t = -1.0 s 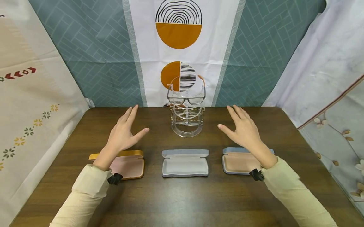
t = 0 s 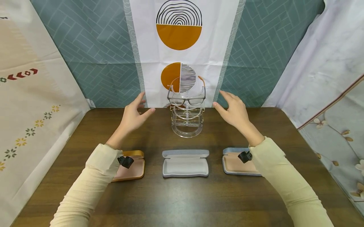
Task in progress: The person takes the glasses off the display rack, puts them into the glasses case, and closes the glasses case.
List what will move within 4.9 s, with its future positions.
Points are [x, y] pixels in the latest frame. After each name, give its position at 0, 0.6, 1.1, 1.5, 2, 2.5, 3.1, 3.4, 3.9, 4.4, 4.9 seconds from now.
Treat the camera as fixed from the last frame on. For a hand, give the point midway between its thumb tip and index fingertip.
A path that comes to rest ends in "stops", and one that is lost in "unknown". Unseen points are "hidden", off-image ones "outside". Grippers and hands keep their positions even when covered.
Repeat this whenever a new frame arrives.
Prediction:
gray glasses with orange temple tips: [187, 98] [187, 98] [187, 98] [187, 98] [187, 98] [187, 97] [187, 96] [186, 97] [186, 100] [187, 105] [186, 111]
left hand: [147, 100] [152, 93] [154, 90] [158, 89] [164, 90] [166, 92] [166, 91] [166, 91] [164, 94] [163, 99] [162, 105]
right hand: [215, 97] [210, 92] [207, 90] [206, 91] [205, 92] [203, 93] [203, 91] [204, 91] [203, 92] [203, 95] [205, 101]

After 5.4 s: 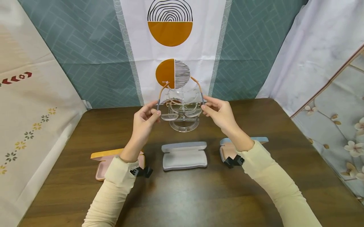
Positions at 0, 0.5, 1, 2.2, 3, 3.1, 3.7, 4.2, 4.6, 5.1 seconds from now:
gray glasses with orange temple tips: [181, 109] [183, 114] [185, 121] [183, 133] stops
left hand: [157, 106] [158, 111] [160, 116] [160, 130] [160, 131] [160, 132] [162, 133] [164, 134] stops
right hand: [201, 101] [204, 106] [206, 112] [204, 125] stops

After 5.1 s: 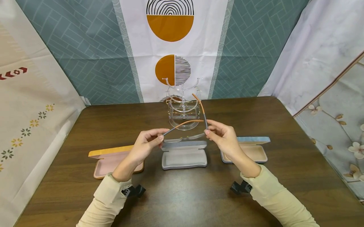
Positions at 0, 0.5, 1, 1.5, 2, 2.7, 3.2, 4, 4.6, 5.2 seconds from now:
right hand: [205, 126] [205, 126] [204, 127] [204, 126] [203, 126] [202, 127] [202, 127] [201, 128] [200, 130] [200, 132]

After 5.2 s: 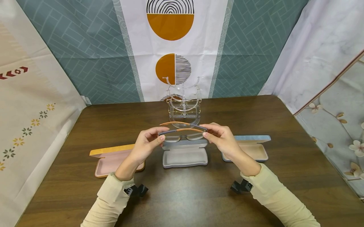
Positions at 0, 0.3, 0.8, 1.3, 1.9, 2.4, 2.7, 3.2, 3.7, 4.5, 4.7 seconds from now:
gray glasses with orange temple tips: [183, 134] [183, 133] [183, 133] [182, 134] [181, 136] [178, 139] [174, 142] [168, 145] [161, 148] [150, 153] [147, 155]
left hand: [165, 134] [163, 133] [162, 133] [161, 134] [160, 135] [156, 138] [151, 140] [144, 144] [137, 146] [127, 152] [123, 154]
right hand: [200, 130] [200, 131] [199, 131] [199, 132] [198, 134] [196, 136] [192, 138] [185, 141] [178, 144] [168, 149] [165, 151]

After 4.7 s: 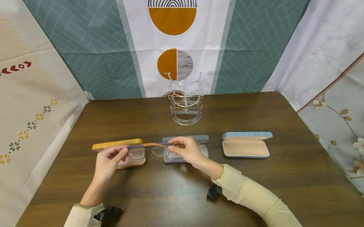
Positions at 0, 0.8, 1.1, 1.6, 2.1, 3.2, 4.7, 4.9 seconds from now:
gray glasses with orange temple tips: [148, 150] [136, 155] [132, 156] [127, 155] [124, 154] [121, 158] stops
left hand: [125, 149] [114, 155] [111, 155] [106, 154] [102, 154] [100, 158] stops
right hand: [166, 146] [153, 153] [150, 153] [144, 152] [141, 150] [137, 152] [138, 155] [138, 155]

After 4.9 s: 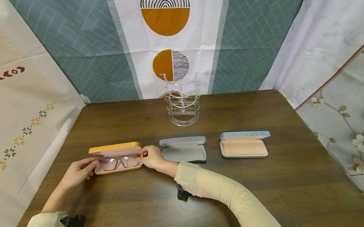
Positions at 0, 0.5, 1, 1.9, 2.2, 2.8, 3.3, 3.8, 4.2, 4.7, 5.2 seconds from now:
left hand: [97, 160] [90, 162] [82, 153] [95, 147] [95, 148] [97, 150] [97, 154] [97, 158] [97, 160] [99, 163] [98, 163]
right hand: [135, 158] [136, 153] [136, 145] [131, 144] [129, 146] [129, 147] [129, 151] [130, 153] [130, 154] [132, 154] [133, 155]

